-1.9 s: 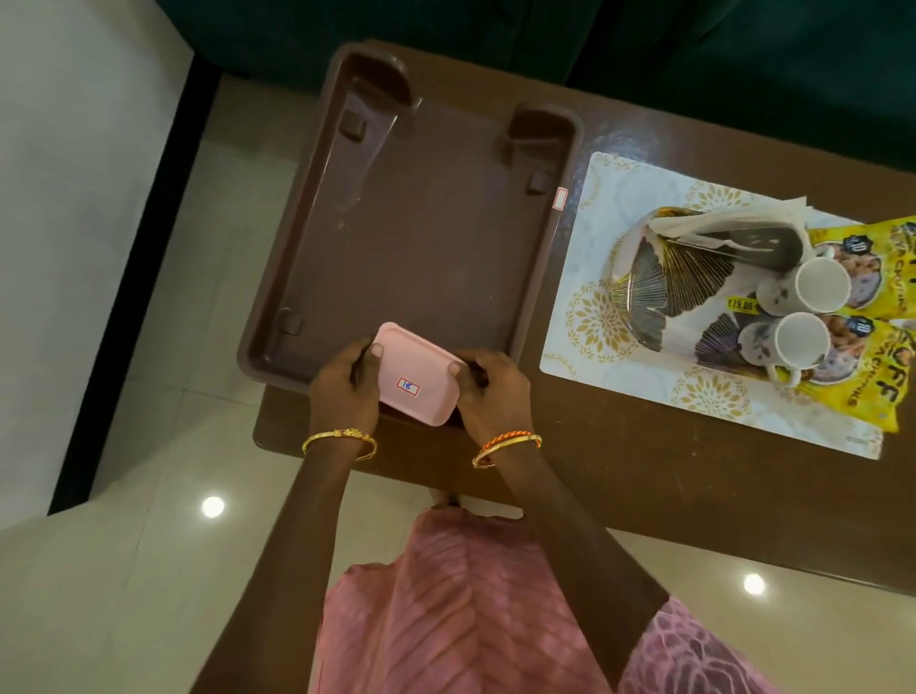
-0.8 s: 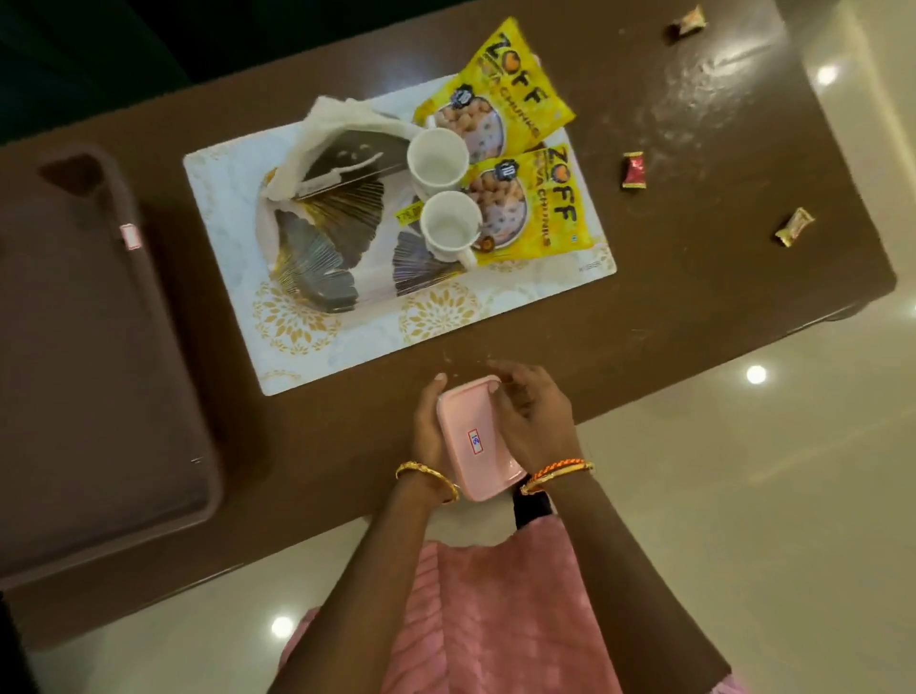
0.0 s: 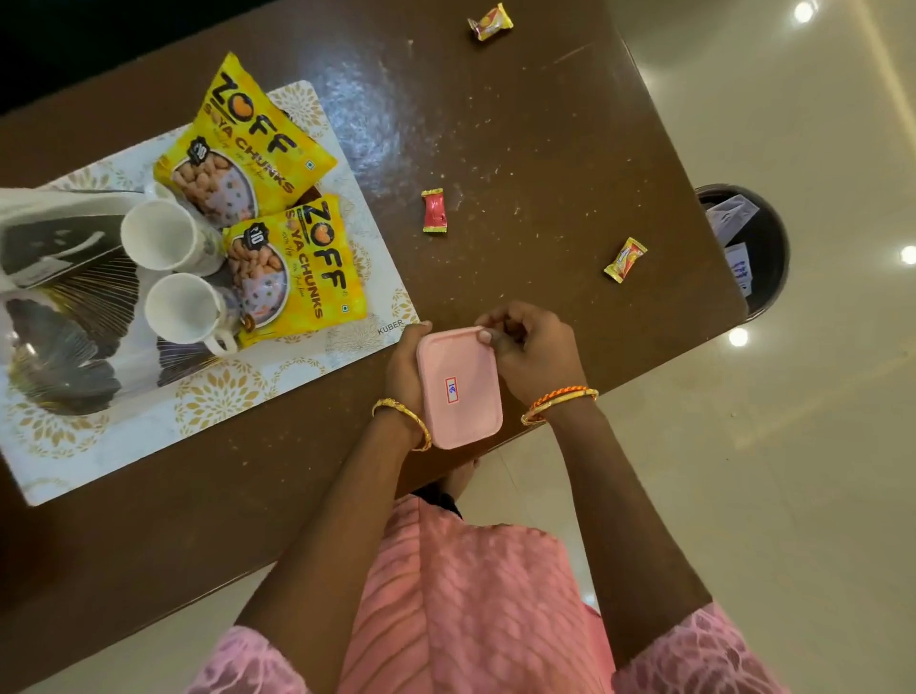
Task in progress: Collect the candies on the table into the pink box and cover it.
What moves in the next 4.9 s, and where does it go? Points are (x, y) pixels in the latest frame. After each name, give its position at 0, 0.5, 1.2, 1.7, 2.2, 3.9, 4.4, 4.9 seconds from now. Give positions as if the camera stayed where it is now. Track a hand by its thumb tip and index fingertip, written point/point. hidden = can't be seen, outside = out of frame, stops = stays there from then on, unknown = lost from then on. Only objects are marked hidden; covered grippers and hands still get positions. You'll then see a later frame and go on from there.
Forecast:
clear plastic box: (458, 389) (464, 376) (414, 350) (440, 346) (452, 345) (439, 337) (441, 290) (444, 243)
pink box lid: (459, 386) (466, 373) (531, 232) (532, 240) stops
yellow and red wrapped candy: (625, 259) (625, 259) (625, 259) (621, 265) (612, 255) (454, 345) (455, 297) (457, 250)
red and yellow wrapped candy: (434, 210) (434, 210) (434, 210) (434, 210) (434, 210) (437, 303) (430, 261) (423, 225)
left hand: (433, 326)/(466, 346) (432, 310)/(468, 330) (384, 289)/(426, 309) (413, 286)/(454, 309) (421, 287)/(466, 311) (405, 286)/(446, 295) unknown
right hand: (490, 329)/(481, 327) (508, 308)/(485, 304) (532, 299)/(521, 287) (600, 243)/(619, 245) (626, 257)/(627, 257) (452, 302)/(446, 292) (490, 59)/(485, 59) (493, 39)/(481, 25)

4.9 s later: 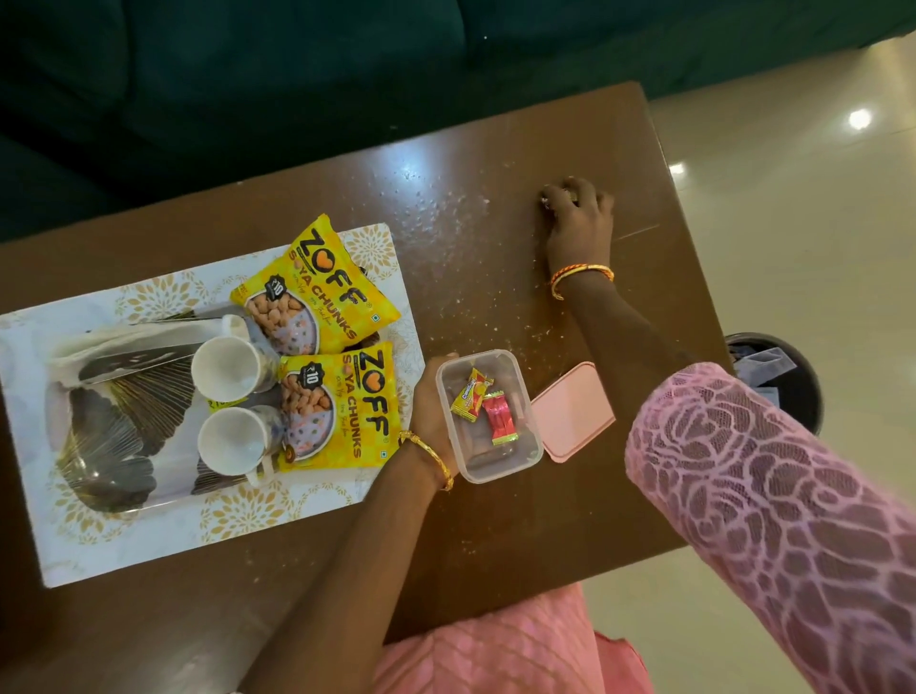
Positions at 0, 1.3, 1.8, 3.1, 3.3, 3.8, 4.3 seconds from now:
clear plastic box: (490, 416) (470, 499) (476, 505) (477, 512) (485, 504) (469, 570) (437, 590)
pink box lid: (571, 412) (566, 413) (532, 470) (477, 515) (486, 507) (471, 568) (440, 587)
yellow and red wrapped candy: (499, 419) (476, 503) (483, 511) hidden hidden hidden hidden
red and yellow wrapped candy: (472, 395) (458, 470) (464, 477) hidden hidden hidden hidden
yellow and red wrapped candy: (552, 199) (456, 514) (462, 523) hidden hidden hidden hidden
left hand: (463, 354)/(499, 369) (451, 436)/(476, 454) (457, 444)/(490, 456) (449, 450)/(487, 472) (453, 441)/(497, 467) (465, 488)/(481, 525) (426, 491)/(443, 544)
right hand: (564, 210)/(555, 192) (543, 425)/(605, 367) (555, 528)/(536, 497) (505, 613)/(477, 539) (512, 612)/(477, 534) (478, 522)/(481, 486) (438, 534)/(423, 524)

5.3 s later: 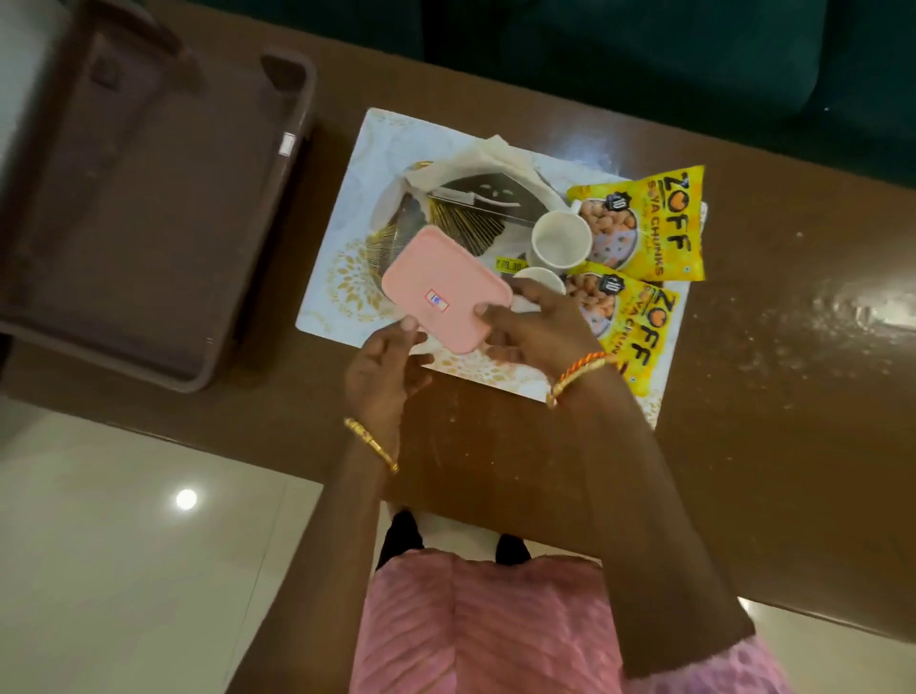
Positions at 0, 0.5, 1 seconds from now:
clear plastic box: (447, 293) (440, 279) (435, 267)
pink box lid: (447, 289) (443, 268) (439, 250)

